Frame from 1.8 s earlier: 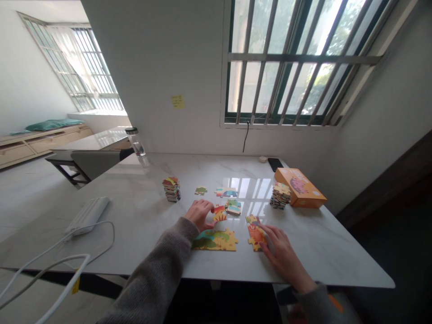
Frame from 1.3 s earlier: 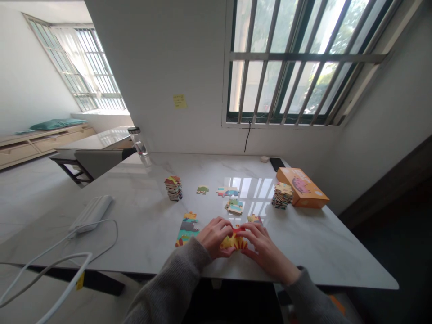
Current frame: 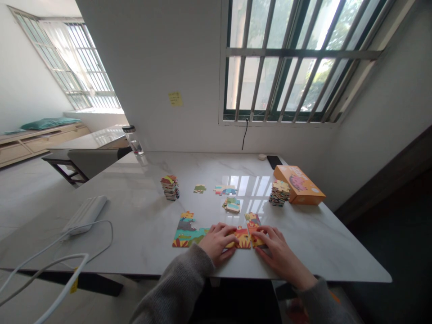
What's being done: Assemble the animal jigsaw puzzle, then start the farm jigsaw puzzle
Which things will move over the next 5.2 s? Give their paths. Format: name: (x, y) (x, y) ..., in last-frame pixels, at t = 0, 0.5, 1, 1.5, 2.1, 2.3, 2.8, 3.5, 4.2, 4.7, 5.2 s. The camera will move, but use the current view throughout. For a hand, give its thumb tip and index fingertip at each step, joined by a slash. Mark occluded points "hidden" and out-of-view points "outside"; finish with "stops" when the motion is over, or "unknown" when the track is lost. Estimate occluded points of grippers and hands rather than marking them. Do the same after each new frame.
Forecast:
small stack of puzzle pieces: (232, 206) (232, 206) (232, 206) (232, 206) (232, 206) (232, 206) (232, 206) (230, 205) (219, 209) stops
left hand: (234, 250)/(239, 244) (237, 254)/(246, 243) (247, 263)/(252, 242) (177, 237)/(180, 227) (178, 248)/(180, 240) (181, 245)/(182, 240) (179, 245)/(182, 236) (203, 212)/(206, 208) (215, 214)/(219, 203) (216, 212)/(218, 200) (222, 215)/(221, 200)
right hand: (258, 246)/(251, 235) (258, 246)/(248, 240) (258, 247)/(249, 241) (258, 248)/(250, 242) (255, 254)/(245, 244) (254, 253)/(245, 243) (252, 249)/(245, 237) (233, 212)/(230, 194) (224, 216)/(219, 197) (224, 212)/(220, 192) (224, 201)/(227, 210)

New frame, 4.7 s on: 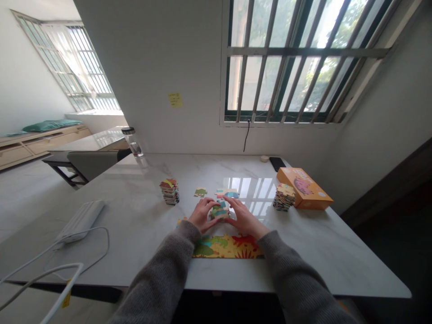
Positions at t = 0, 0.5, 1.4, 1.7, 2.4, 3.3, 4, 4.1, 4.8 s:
teal and green puzzle piece: (219, 210) (219, 210) (218, 210) (220, 213) (221, 206) (225, 203) (220, 206) (220, 206) (212, 194)
left hand: (217, 217)/(220, 205) (224, 221)/(223, 205) (219, 218)/(211, 205) (221, 223)/(215, 212) (219, 217)/(218, 199) (204, 205)/(208, 197) (215, 216)/(218, 202) (215, 217)/(218, 201) (208, 199)/(214, 191)
right hand: (226, 217)/(222, 196) (225, 206)/(230, 215) (228, 216)/(222, 210) (228, 208)/(232, 217) (231, 207)/(228, 201) (231, 213)/(228, 197) (229, 216)/(226, 199) (229, 216)/(226, 199) (231, 209)/(229, 194)

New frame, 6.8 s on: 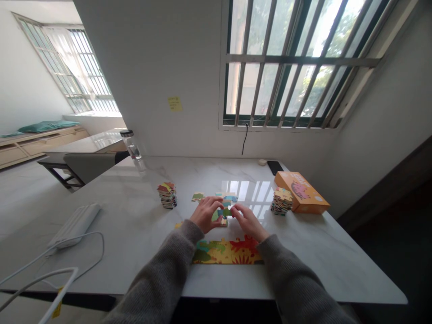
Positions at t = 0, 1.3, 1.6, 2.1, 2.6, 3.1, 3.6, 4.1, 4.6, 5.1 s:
teal and green puzzle piece: (225, 209) (240, 200) (240, 198) (240, 200) (237, 199) (233, 197) stops
green and cream puzzle piece: (217, 218) (217, 218) (217, 218) (217, 218) (217, 218) (217, 218) (217, 218) (217, 217) (218, 208) (225, 214)
left hand: (220, 215)/(222, 210) (218, 216)/(219, 201) (215, 215)/(218, 205) (215, 214)/(216, 206) (215, 212)/(216, 206) (206, 207)/(207, 200) (203, 208)/(202, 200) (212, 223)/(216, 212) (216, 217)/(215, 207) (220, 222)/(224, 209)
right hand: (232, 207)/(232, 215) (240, 202)/(235, 193) (244, 201)/(238, 195) (246, 202)/(238, 200) (237, 207)/(231, 201) (237, 207)/(232, 197) (236, 209)/(231, 203) (233, 207)/(228, 201) (227, 207)/(223, 199) (227, 207)/(223, 206)

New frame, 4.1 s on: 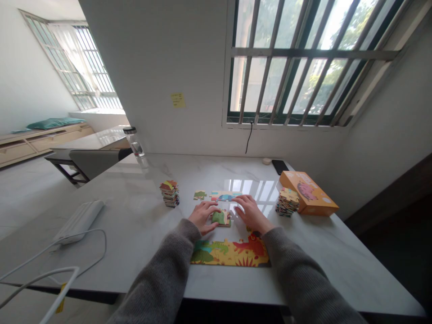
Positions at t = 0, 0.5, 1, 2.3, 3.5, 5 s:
green and cream puzzle piece: (220, 217) (221, 208) (228, 214) (247, 197) (244, 197) (248, 197)
orange and dark green puzzle piece: hidden (222, 217) (222, 217) (222, 217) (223, 216) (229, 210)
left hand: (215, 223)/(219, 212) (219, 216)/(218, 207) (223, 222)/(227, 208) (215, 213)/(216, 203) (220, 222)/(221, 209) (223, 218)/(225, 200)
right hand: (236, 207)/(231, 201) (231, 207)/(226, 199) (230, 207)/(226, 206) (251, 200)/(245, 195) (247, 205)/(239, 198) (227, 212)/(228, 216)

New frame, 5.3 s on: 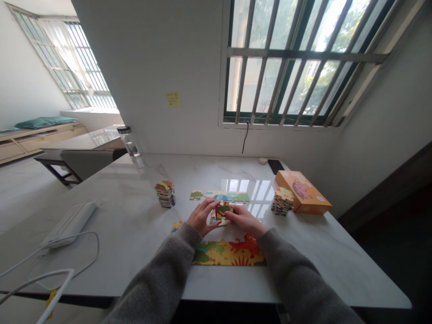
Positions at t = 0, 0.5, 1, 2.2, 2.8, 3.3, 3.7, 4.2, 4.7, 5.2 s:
orange and dark green puzzle piece: (223, 211) (223, 211) (223, 210) (248, 219) stops
left hand: (220, 220)/(221, 201) (215, 214)/(219, 202) (220, 217)/(220, 201) (220, 222)/(224, 221) (244, 228)/(244, 216) (248, 237)/(248, 225) (248, 237)/(248, 226) (233, 221)/(235, 213) (218, 220)/(222, 214) (217, 202)/(222, 197)
right hand: (223, 212)/(223, 215) (224, 211)/(223, 214) (222, 212)/(224, 216) (255, 223)/(250, 218) (254, 220)/(248, 214) (254, 222)/(247, 217) (254, 220)/(248, 219) (256, 219)/(249, 213) (257, 215)/(249, 212) (251, 200)/(243, 195)

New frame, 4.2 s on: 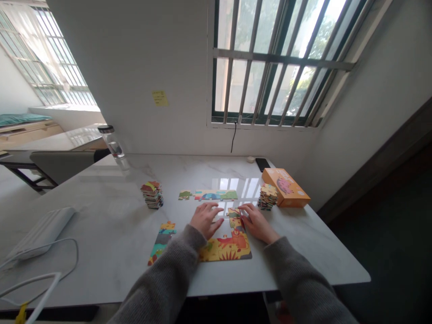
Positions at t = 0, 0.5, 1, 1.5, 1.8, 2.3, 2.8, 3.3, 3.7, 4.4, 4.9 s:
blue and cream puzzle section: (206, 195) (206, 195) (212, 196) (209, 197) (209, 199) (209, 202) stops
left hand: (222, 218)/(224, 210) (207, 218)/(211, 212) (207, 200)/(212, 196) (200, 202)/(204, 196) (200, 204)/(204, 199) (200, 206)/(204, 201) (202, 205)/(205, 203) (201, 207)/(203, 204) (199, 208)/(201, 204) stops
right hand: (243, 215)/(237, 210) (245, 211)/(237, 208) (240, 197)/(232, 193) (241, 198)/(234, 194) (241, 199)/(234, 196) (241, 202)/(235, 200) (238, 208)/(232, 208) (238, 212)/(231, 210) (240, 211)/(233, 210) (237, 212)/(232, 210) (237, 213)/(232, 210)

